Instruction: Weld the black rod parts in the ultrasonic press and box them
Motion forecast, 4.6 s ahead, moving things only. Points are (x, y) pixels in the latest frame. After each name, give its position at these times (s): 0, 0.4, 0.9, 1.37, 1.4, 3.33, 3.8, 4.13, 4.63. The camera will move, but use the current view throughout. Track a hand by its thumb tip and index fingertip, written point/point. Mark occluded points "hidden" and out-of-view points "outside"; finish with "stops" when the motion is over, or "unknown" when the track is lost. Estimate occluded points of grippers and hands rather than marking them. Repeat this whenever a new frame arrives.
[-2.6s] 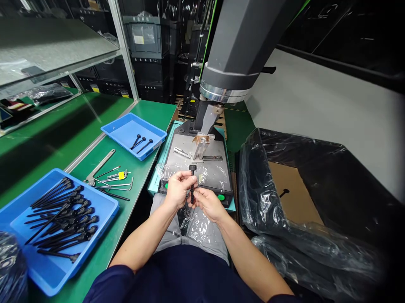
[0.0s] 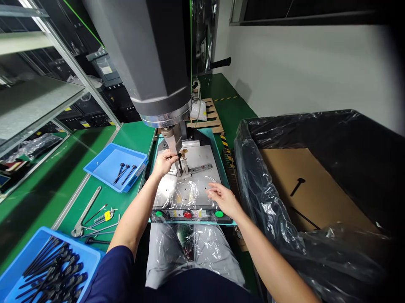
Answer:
clear plastic film sheet: (187, 210) (187, 210) (188, 216) (184, 188) (184, 186) (178, 183) (181, 179) stops
left hand: (179, 156)/(178, 158) (174, 157)/(178, 157) (160, 185)/(158, 179) (153, 185)/(153, 182) (152, 182)/(152, 179) (153, 171)/(152, 163) (158, 214)/(151, 206) stops
right hand: (209, 191)/(207, 185) (212, 189)/(211, 184) (209, 183)/(210, 182) (212, 170)/(219, 166) (211, 167)/(217, 163) (227, 177)/(230, 176) (220, 214)/(229, 204) stops

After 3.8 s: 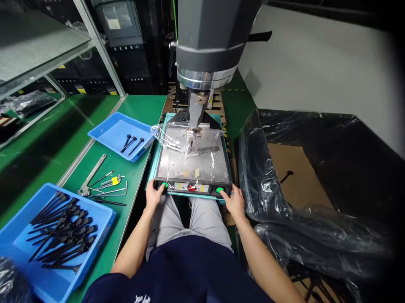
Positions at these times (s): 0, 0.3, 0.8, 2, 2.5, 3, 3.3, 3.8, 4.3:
clear plastic film sheet: (189, 155) (189, 155) (189, 155) (191, 153) (184, 163) (187, 201) (188, 224) (188, 203) (187, 203)
left hand: (163, 185)/(157, 178) (163, 184)/(156, 177) (164, 186)/(157, 177) (173, 152)/(168, 149) (158, 160)/(156, 157) (156, 195)/(153, 187) (163, 202)/(160, 195) (163, 195)/(158, 187) (157, 200)/(151, 193)
right hand: (222, 190)/(229, 183) (222, 191)/(229, 183) (222, 192)/(230, 183) (212, 144)/(215, 141) (204, 177)/(209, 166) (220, 228)/(221, 216) (220, 245)/(222, 234) (221, 214)/(223, 206) (195, 135)/(191, 130)

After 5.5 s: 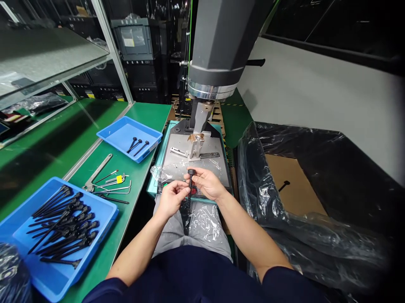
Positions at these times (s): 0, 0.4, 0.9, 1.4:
right hand: (192, 177)/(187, 169) (187, 179)/(185, 170) (183, 180)/(185, 171) (181, 179)/(186, 170)

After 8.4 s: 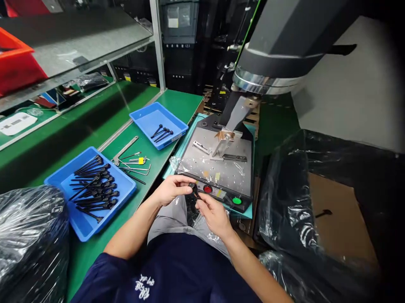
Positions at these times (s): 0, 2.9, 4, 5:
black plastic rod with round head: (197, 194) (222, 182) (226, 140) (225, 142)
right hand: (199, 201)/(193, 196) (218, 187)/(220, 181) (241, 207)/(235, 201) (244, 169)/(246, 165)

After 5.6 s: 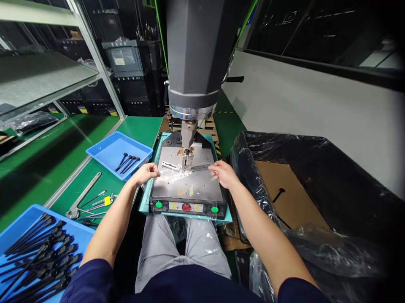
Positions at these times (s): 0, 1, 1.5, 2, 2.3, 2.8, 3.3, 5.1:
clear plastic film sheet: (186, 189) (183, 177) (180, 170) stops
left hand: (161, 175)/(156, 174) (156, 139)/(155, 140) (158, 140)/(158, 141) (160, 139)/(159, 138) (150, 186)/(150, 182) (157, 201)/(151, 194) (159, 206)/(151, 195) (170, 207)/(161, 197)
right hand: (209, 166)/(215, 166) (195, 137)/(198, 139) unknown

